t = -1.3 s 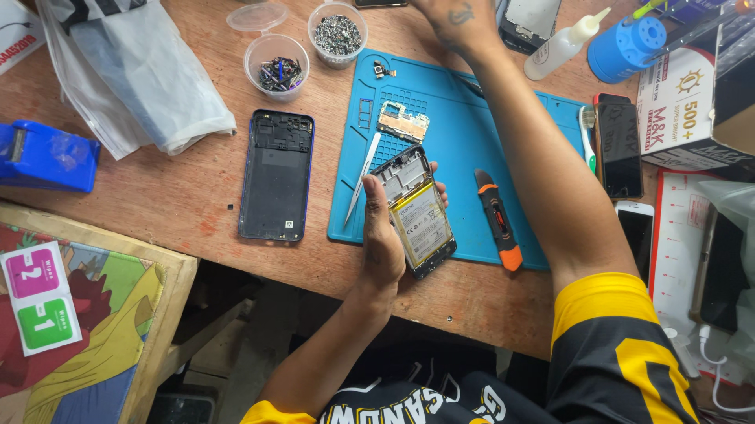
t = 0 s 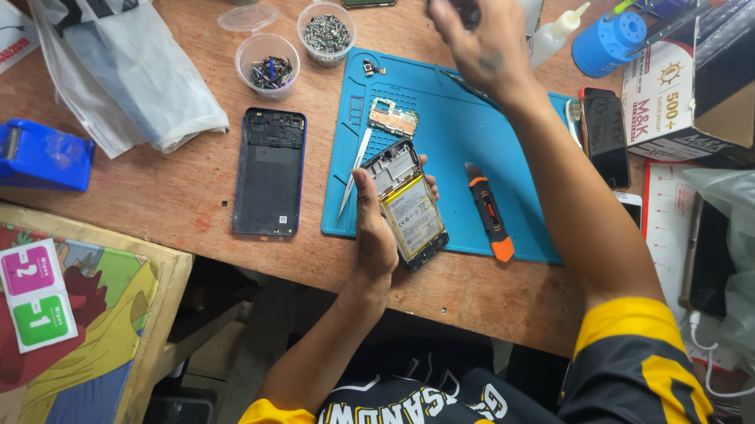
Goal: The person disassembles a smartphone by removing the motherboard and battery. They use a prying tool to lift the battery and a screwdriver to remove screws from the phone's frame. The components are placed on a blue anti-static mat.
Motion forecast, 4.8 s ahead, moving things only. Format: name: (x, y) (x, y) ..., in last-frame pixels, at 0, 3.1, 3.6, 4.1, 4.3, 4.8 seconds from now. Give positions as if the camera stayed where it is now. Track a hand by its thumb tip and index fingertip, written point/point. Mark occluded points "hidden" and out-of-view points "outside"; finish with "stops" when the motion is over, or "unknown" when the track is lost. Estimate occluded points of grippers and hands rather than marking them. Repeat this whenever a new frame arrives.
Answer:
opened smartphone frame: (406, 206) (406, 208) (409, 210) (419, 216) (428, 226) (435, 212)
white phone battery with yellow edges: (414, 218) (412, 219) (416, 222) (430, 228) (439, 238) (445, 224)
orange and black prying tool: (490, 213) (490, 213) (490, 213) (487, 218) (505, 230) (622, 286)
dark spare phone part: (462, 12) (439, 22) (458, 40) (475, 57) (475, 57) hidden
left hand: (351, 173)/(422, 161) (357, 177)/(420, 164) (360, 180)/(423, 165) (387, 196)/(430, 164) (406, 202)/(438, 166) (379, 187)/(444, 159)

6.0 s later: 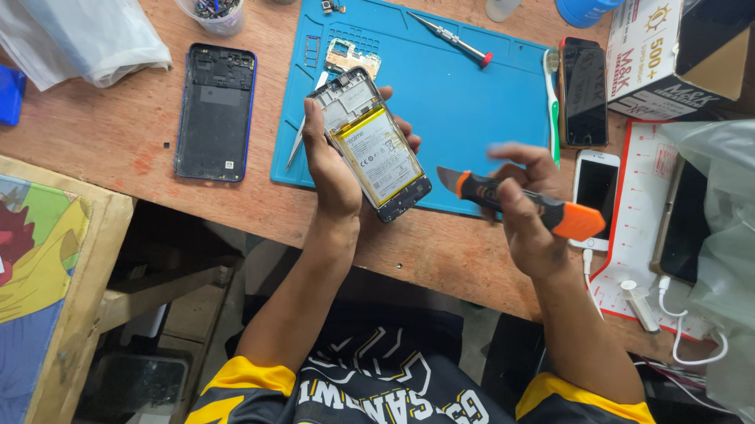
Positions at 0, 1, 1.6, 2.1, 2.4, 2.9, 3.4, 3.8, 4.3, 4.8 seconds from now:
opened smartphone frame: (369, 145) (379, 141) (365, 135) (357, 136) (357, 135) (373, 138) (374, 141) (374, 141) (377, 142) (385, 148)
white phone battery with yellow edges: (380, 158) (392, 155) (382, 146) (373, 144) (373, 143) (386, 152) (387, 155) (388, 156) (392, 158) (396, 167)
orange and black prying tool: (519, 201) (476, 201) (448, 213) (408, 245) (407, 244) (498, 191) (486, 187) (485, 184) (490, 176) (499, 153)
left hand: (302, 104)/(385, 92) (320, 120)/(396, 103) (316, 120)/(376, 101) (308, 124)/(361, 101) (306, 122)/(359, 98) (307, 117)/(387, 101) (315, 120)/(392, 105) (319, 124)/(397, 109) (327, 125)/(406, 119) (327, 120)/(419, 129)
right hand: (506, 198)/(497, 175) (427, 206)/(429, 181) (406, 205)/(410, 180) (396, 227)/(388, 198) (395, 222)/(387, 200) (446, 176)/(456, 158) (435, 170)/(445, 153) (437, 169)/(445, 155) (438, 170)/(447, 156) (465, 167)/(461, 156)

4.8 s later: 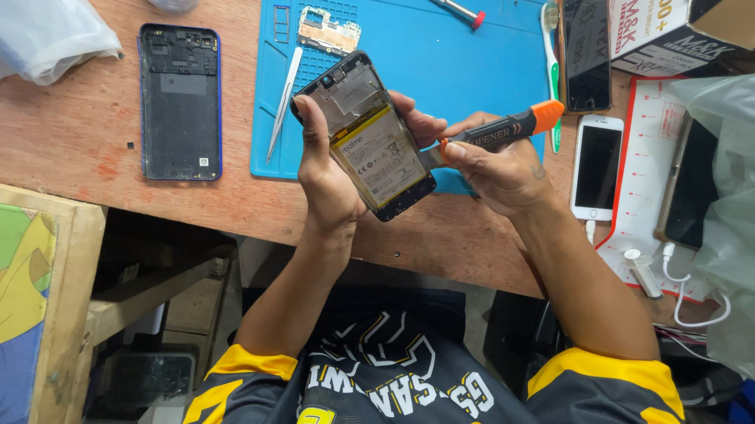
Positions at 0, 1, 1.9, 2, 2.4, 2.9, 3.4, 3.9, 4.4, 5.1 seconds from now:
orange and black prying tool: (493, 134) (476, 141) (466, 144) (486, 140) (478, 145) (496, 152) (477, 143) (473, 141) (486, 141) (491, 179)
left hand: (295, 110)/(401, 112) (299, 106)/(404, 121) (284, 98)/(398, 117) (286, 98)/(398, 109) (294, 99)/(402, 113) (306, 103)/(404, 113) (295, 99)/(398, 110) (322, 117)/(411, 115) (306, 94)/(410, 117) (314, 93)/(411, 114)
right hand: (456, 148)/(451, 136) (463, 150)/(446, 147) (451, 148)/(445, 150) (453, 152)/(447, 149) (456, 148)/(447, 151) (432, 162)/(435, 149) (448, 150)/(445, 150) (449, 143)/(457, 156) (443, 161)/(443, 154) (421, 181)/(434, 159)

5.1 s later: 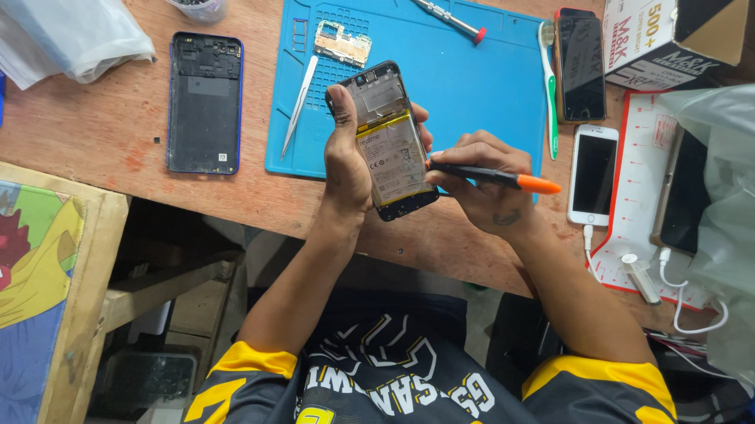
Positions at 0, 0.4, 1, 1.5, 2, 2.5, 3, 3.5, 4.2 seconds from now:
opened smartphone frame: (385, 141) (383, 140) (379, 134) (389, 133) (390, 127) (357, 148) (360, 125) (354, 171) (296, 223)
white phone battery with yellow edges: (394, 159) (394, 159) (394, 150) (405, 154) (422, 166) (503, 118) (464, 97) (432, 111) (364, 148)
orange and black prying tool: (490, 175) (510, 144) (491, 102) (456, 86) stops
translucent adhesive film: hidden hidden hidden hidden hidden (372, 157) (374, 139) (363, 190) (305, 239)
left hand: (326, 96)/(415, 117) (331, 96)/(409, 110) (314, 103)/(406, 100) (334, 113)/(414, 105) (345, 119)/(418, 104) (312, 203)/(365, 101) (276, 101)/(367, 81) (309, 126)/(379, 124) (244, 184)/(315, 156)
right hand: (424, 180)/(436, 159) (461, 148)/(465, 137) (480, 137)/(516, 116) (394, 181)/(423, 143) (406, 183)/(433, 171) (467, 127)/(498, 122) (478, 106)/(474, 93) (431, 123)/(436, 115) (369, 162)/(375, 140)

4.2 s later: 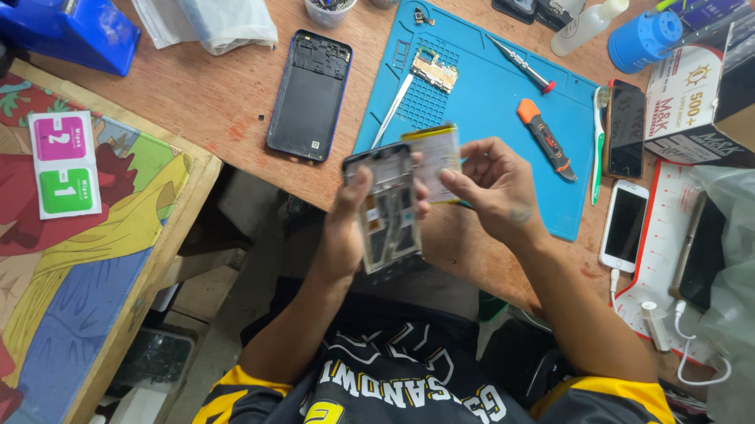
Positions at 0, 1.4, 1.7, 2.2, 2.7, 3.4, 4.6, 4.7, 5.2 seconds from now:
opened smartphone frame: (386, 214) (488, 177) (584, 163) (536, 165) (519, 171) (516, 145) (541, 151) (540, 154) (531, 159)
white phone battery with yellow edges: (434, 164) (326, 150) stops
translucent adhesive film: (390, 230) (487, 192) (508, 183) (536, 173) (541, 181) (529, 169) (529, 172) (525, 175) (550, 173)
left hand: (356, 170)/(410, 160) (457, 136)/(513, 134) (582, 160)/(585, 152) (519, 126)/(558, 133) (493, 114)/(548, 132) (528, 149)/(542, 150) (526, 143)/(536, 175) (524, 143)/(531, 181) (510, 136)/(523, 177)
right hand: (447, 175)/(455, 157) (492, 218)/(512, 193) (542, 205)/(547, 198) (528, 185)/(536, 187) (541, 196)/(549, 193) (573, 172)/(573, 170) (515, 198)/(522, 198) (516, 199)/(523, 200) (552, 208)/(551, 206)

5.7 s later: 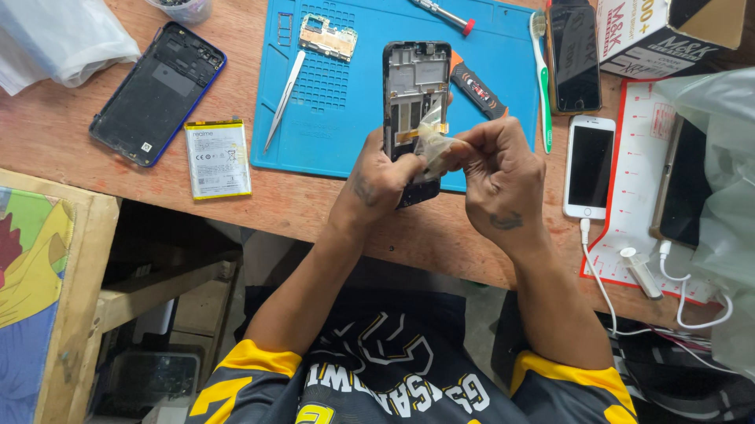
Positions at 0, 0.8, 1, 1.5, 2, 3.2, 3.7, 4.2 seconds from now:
opened smartphone frame: (415, 121) (412, 129) (396, 121) (398, 125) (427, 147) (426, 120) (416, 141) (419, 127)
translucent adhesive film: (434, 141) (409, 150) (404, 130) (409, 138) (471, 130) (430, 153) (415, 168) (425, 153)
left hand: (418, 160)/(446, 121) (418, 161)/(451, 111) (406, 142)/(431, 92) (408, 144)/(429, 111) (420, 181)/(453, 167) (429, 152)/(439, 138) (417, 162)/(438, 168) (424, 160)/(439, 143)
right hand: (456, 144)/(467, 146) (510, 118)/(503, 112) (428, 190)/(449, 137) (431, 158)/(429, 152) (483, 122)/(486, 119) (443, 125)/(454, 127) (443, 149)/(451, 149) (445, 133)/(457, 123)

